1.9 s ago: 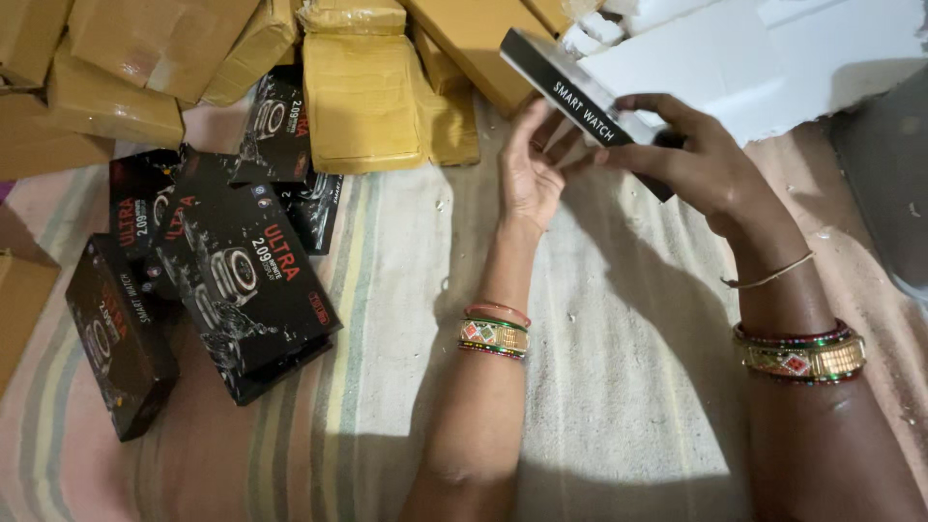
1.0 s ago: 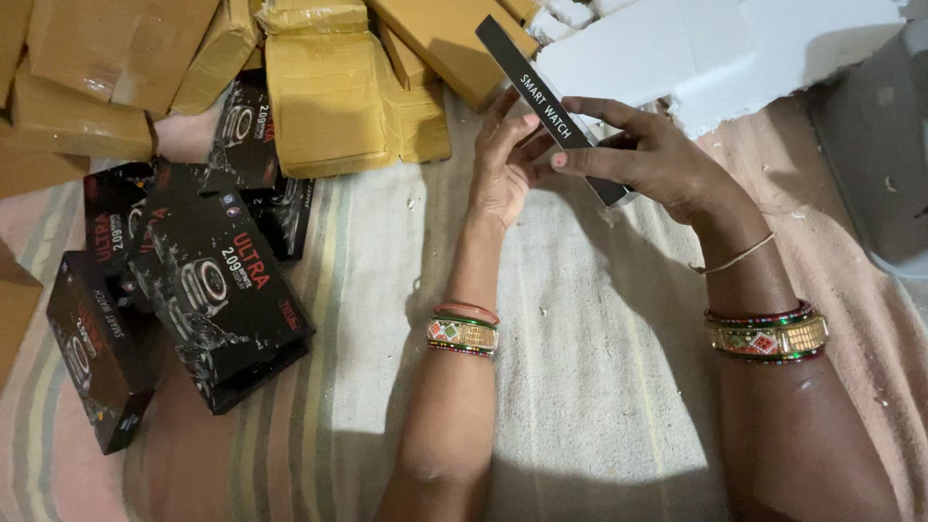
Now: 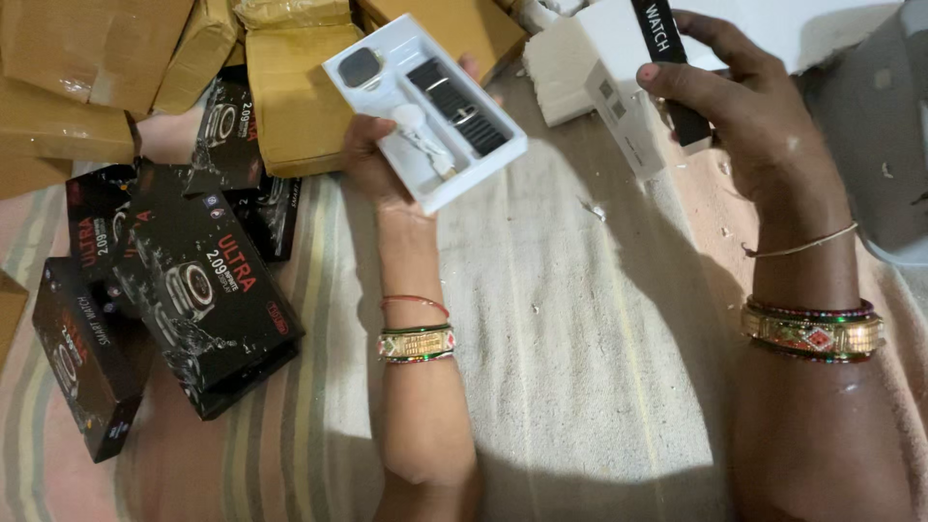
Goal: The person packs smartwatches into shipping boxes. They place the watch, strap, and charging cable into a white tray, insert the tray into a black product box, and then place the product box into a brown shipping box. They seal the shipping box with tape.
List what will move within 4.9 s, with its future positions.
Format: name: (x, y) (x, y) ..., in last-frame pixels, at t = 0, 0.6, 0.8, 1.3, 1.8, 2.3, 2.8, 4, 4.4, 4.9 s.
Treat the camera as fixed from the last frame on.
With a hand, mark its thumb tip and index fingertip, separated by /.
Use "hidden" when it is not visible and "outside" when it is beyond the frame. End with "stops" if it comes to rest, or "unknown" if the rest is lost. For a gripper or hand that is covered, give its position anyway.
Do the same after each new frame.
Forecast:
black smartwatch box lid: (670, 58) (680, 60) (677, 60) (708, 89) stops
white plastic tray: (423, 112) (427, 103) (373, 102) (402, 124) (459, 134) (487, 144) (390, 165) (472, 161) (501, 164) (493, 168)
smartwatch body: (358, 67) (570, 119) stops
black ribbed strap half: (473, 128) (470, 188) (470, 188) (505, 130) (543, 67) (470, 147) (411, 172) (506, 190) (535, 201) (527, 197)
black strap half with buckle: (447, 96) (499, 153) (499, 153) (499, 153) (495, 152) (490, 150) (485, 149) (497, 161) (523, 166) (515, 167)
white charging cable: (422, 139) (513, 167) (513, 167) (513, 167) (513, 167) (513, 167) (513, 167) (616, 230) (558, 166) (497, 219)
left hand: (389, 125)/(429, 53) (464, 106)/(407, 54) (344, 107)/(392, 51) (360, 122)/(408, 61) (425, 110)/(454, 90) (419, 101)/(446, 90) (310, 112)/(330, 97) (397, 105)/(420, 101) (425, 107)/(453, 105) (417, 112)/(447, 108)
right hand: (651, 82)/(668, 26) (642, 115)/(707, 31) (649, 134)/(736, 38) (483, 207)/(473, 164) (584, 95)/(584, 96) (541, 133)/(544, 108) (484, 208)/(452, 163) (601, 228)/(615, 203) (553, 159)/(568, 152) (582, 145)/(575, 106)

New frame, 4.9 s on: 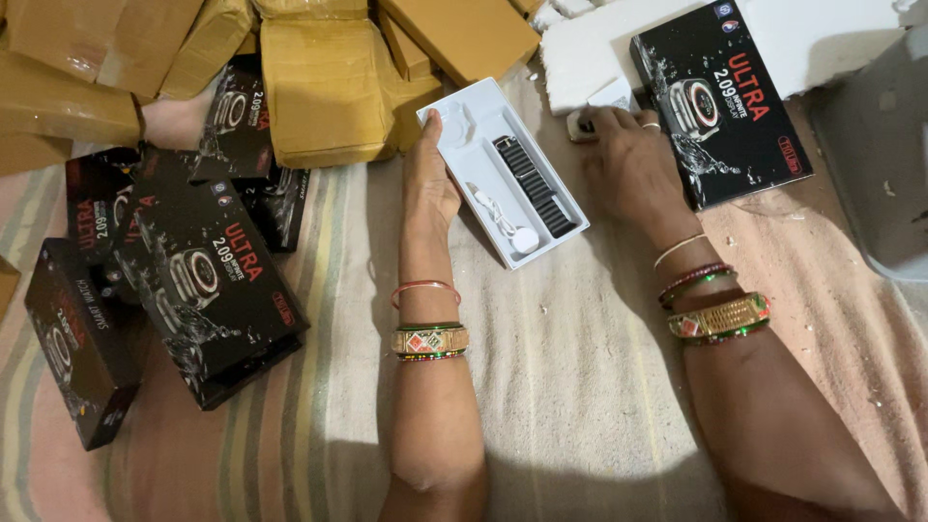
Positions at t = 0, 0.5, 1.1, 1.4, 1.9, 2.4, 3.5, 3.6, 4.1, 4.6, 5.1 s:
white plastic tray: (502, 171) (506, 175) (504, 176) (508, 176) (510, 175) (512, 175) (559, 204) (558, 202) (547, 190) stops
smartwatch body: (583, 126) (574, 150) (592, 127) (630, 105) (664, 103) (653, 110) (548, 143) (544, 128) (533, 125) (509, 124) (512, 122)
black ribbed strap half: (542, 200) (545, 205) (541, 206) (545, 206) (548, 206) (550, 206) (578, 253) (577, 249) (569, 234) (566, 225) (572, 232)
black strap half with buckle: (525, 171) (528, 175) (524, 176) (528, 176) (530, 173) (532, 173) (583, 215) (581, 211) (571, 196) (558, 187) (568, 204)
white charging cable: (505, 222) (507, 225) (502, 225) (505, 224) (506, 223) (508, 222) (536, 231) (533, 228) (525, 221) (530, 218) (536, 242)
white paper leaflet: (613, 94) (613, 94) (613, 94) (613, 94) (613, 94) (613, 94) (613, 94) (613, 94) (613, 94) (611, 106) (540, 179)
left hand: (431, 111)/(459, 110) (438, 112)/(462, 112) (436, 112)/(463, 113) (439, 111)/(468, 113) (443, 109)/(469, 112) (444, 108)/(471, 112) (522, 119)/(551, 144) (523, 120)/(550, 148) (515, 133)/(525, 145) (496, 135)/(509, 142) (498, 130)/(511, 145)
right hand: (594, 153)/(589, 114) (559, 165)/(570, 145) (593, 121)/(597, 102) (693, 58)/(614, 76) (757, 46)/(630, 41) (715, 38)/(598, 57) (575, 136)/(536, 116) (569, 127)/(540, 86) (624, 105)/(616, 77) (641, 100)/(642, 72) (559, 174)/(568, 151)

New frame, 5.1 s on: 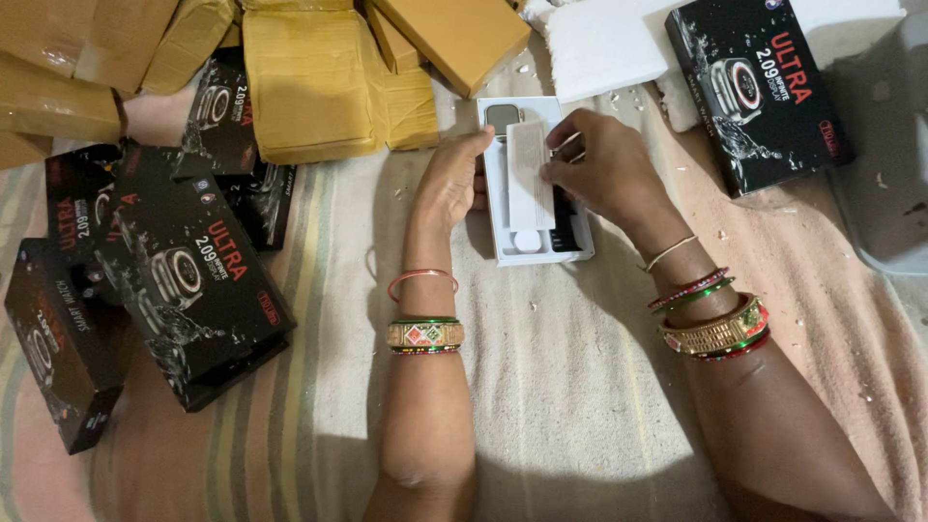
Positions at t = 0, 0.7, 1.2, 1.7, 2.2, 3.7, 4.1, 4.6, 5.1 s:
black smartwatch box lid: (760, 90) (696, 82) (535, 141) (532, 154) (606, 143) outside outside hidden hidden
white plastic tray: (535, 180) (515, 162) (505, 174) hidden hidden hidden hidden hidden hidden
smartwatch body: (502, 117) (471, 103) hidden hidden hidden hidden hidden hidden hidden
black ribbed strap half: (564, 229) (555, 200) hidden hidden hidden hidden hidden hidden hidden
black strap half with buckle: (560, 200) (542, 159) hidden hidden hidden hidden hidden hidden hidden
white paper leaflet: (529, 175) (515, 163) hidden hidden hidden hidden hidden hidden hidden
brown shipping box: hidden hidden hidden hidden hidden (583, 212) (663, 53) (733, 84) (701, 102)
left hand: (489, 126)/(503, 141) (464, 120)/(479, 128) (484, 114)/(500, 125) (506, 107)/(496, 99) (515, 102)/(522, 116) (634, 114)/(599, 101) outside (708, 4)/(689, 24) (632, 0)/(654, 25)
right hand: (550, 170)/(558, 147) (649, 146)/(723, 73) (517, 207)/(561, 119) (523, 243)/(549, 119) (607, 110)/(607, 112) outside outside outside outside

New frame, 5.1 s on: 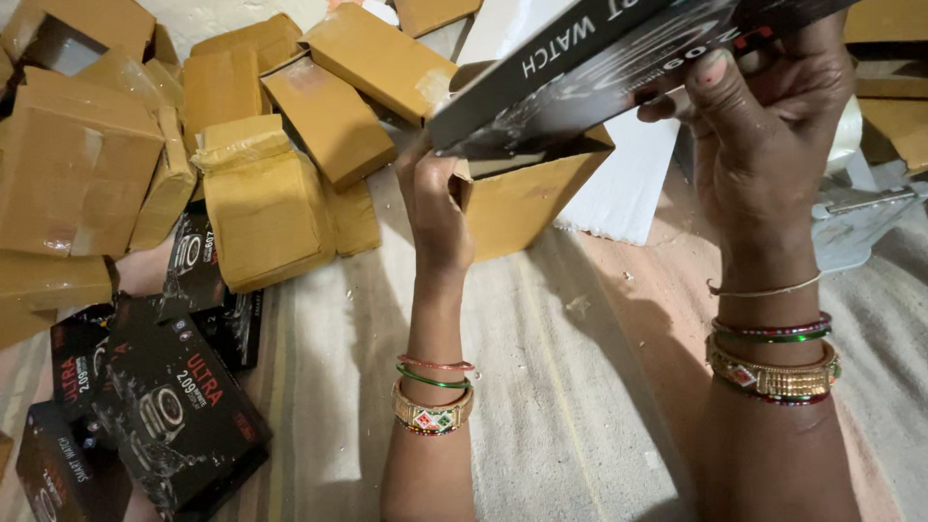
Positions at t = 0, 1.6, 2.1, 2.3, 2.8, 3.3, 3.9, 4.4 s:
black smartwatch box lid: (624, 65) (442, 128) (441, 119) (451, 114) (481, 121) (539, 130) hidden hidden
brown shipping box: (522, 196) (455, 178) (445, 155) (459, 154) (489, 166) (541, 181) (557, 182) (555, 188)
white foam sheet: (624, 181) (611, 69) (610, 54) (610, 47) (609, 26) stops
left hand: (446, 142)/(471, 152) (356, 133)/(400, 105) (363, 125)/(401, 105) (390, 121)/(403, 105) (419, 125)/(426, 92) (481, 116)/(443, 78) (518, 125)/(508, 112) (502, 151)/(512, 132)
right hand: (703, 59)/(716, 19) (579, 100)/(667, 77) unknown

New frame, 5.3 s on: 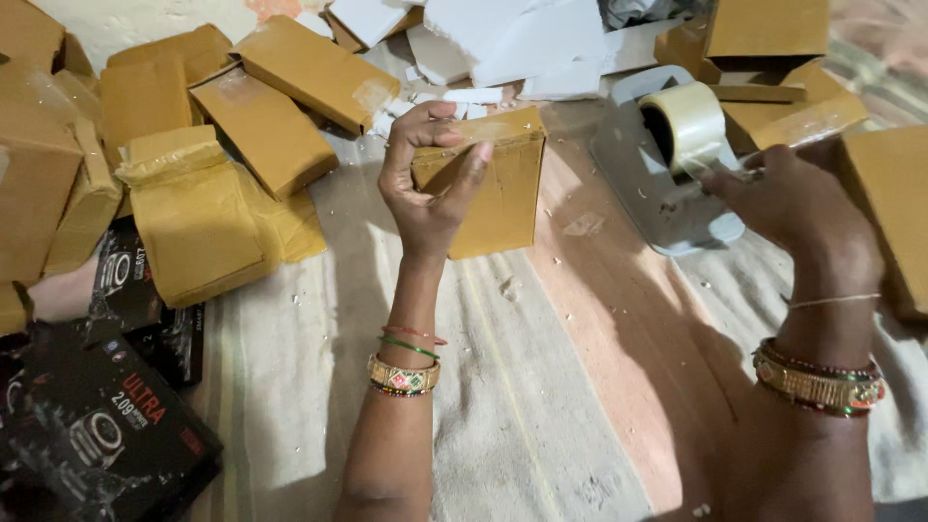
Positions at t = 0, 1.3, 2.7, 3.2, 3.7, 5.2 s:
brown shipping box: (490, 188) (571, 215) (529, 222) (542, 222) (548, 210) (500, 261)
strip of clear tape: (702, 168) (738, 193) (543, 141) (529, 142) (543, 145) hidden
left hand: (482, 150)/(451, 141) (567, 185)/(545, 167) (508, 169)/(499, 161) (500, 167)/(497, 138) (549, 225)/(510, 155) (468, 266)/(437, 282)
right hand: (714, 178)/(755, 177) (760, 202)/(759, 203) (544, 166)/(582, 105) (526, 180)/(526, 163) (564, 151)/(575, 137) (535, 217)/(566, 214)

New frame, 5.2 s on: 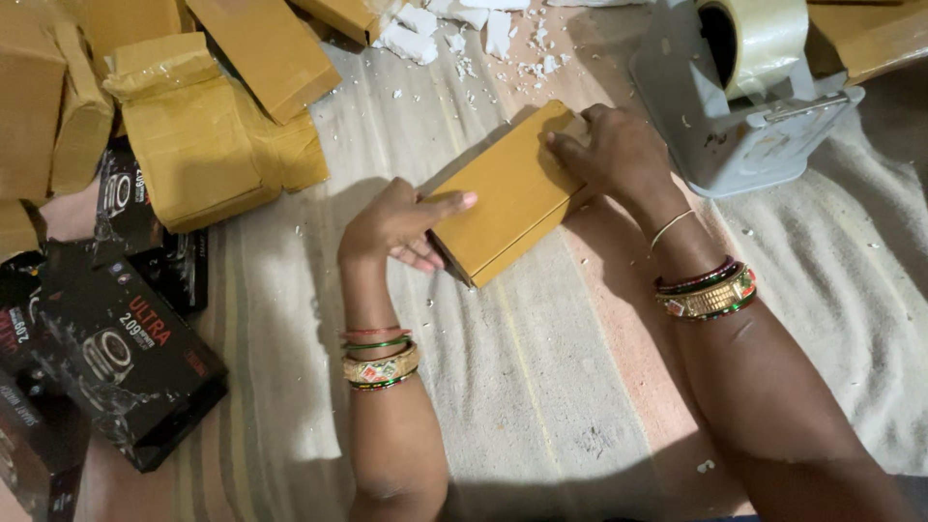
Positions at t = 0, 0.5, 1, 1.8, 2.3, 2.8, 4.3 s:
brown shipping box: (508, 193) (493, 168) (486, 173) (487, 172) (483, 158) outside (453, 108)
left hand: (468, 198)/(436, 215) (447, 137)/(421, 148) (532, 166)/(485, 124) (476, 154)/(399, 142) (355, 121)/(377, 133) (365, 145)/(380, 147) (346, 155)/(360, 147)
right hand: (551, 141)/(589, 138) (597, 104)/(587, 105) (511, 194)/(513, 119) (516, 159)/(547, 96) (530, 144)/(557, 94) (78, 317)/(55, 242) (255, 324)/(273, 255)

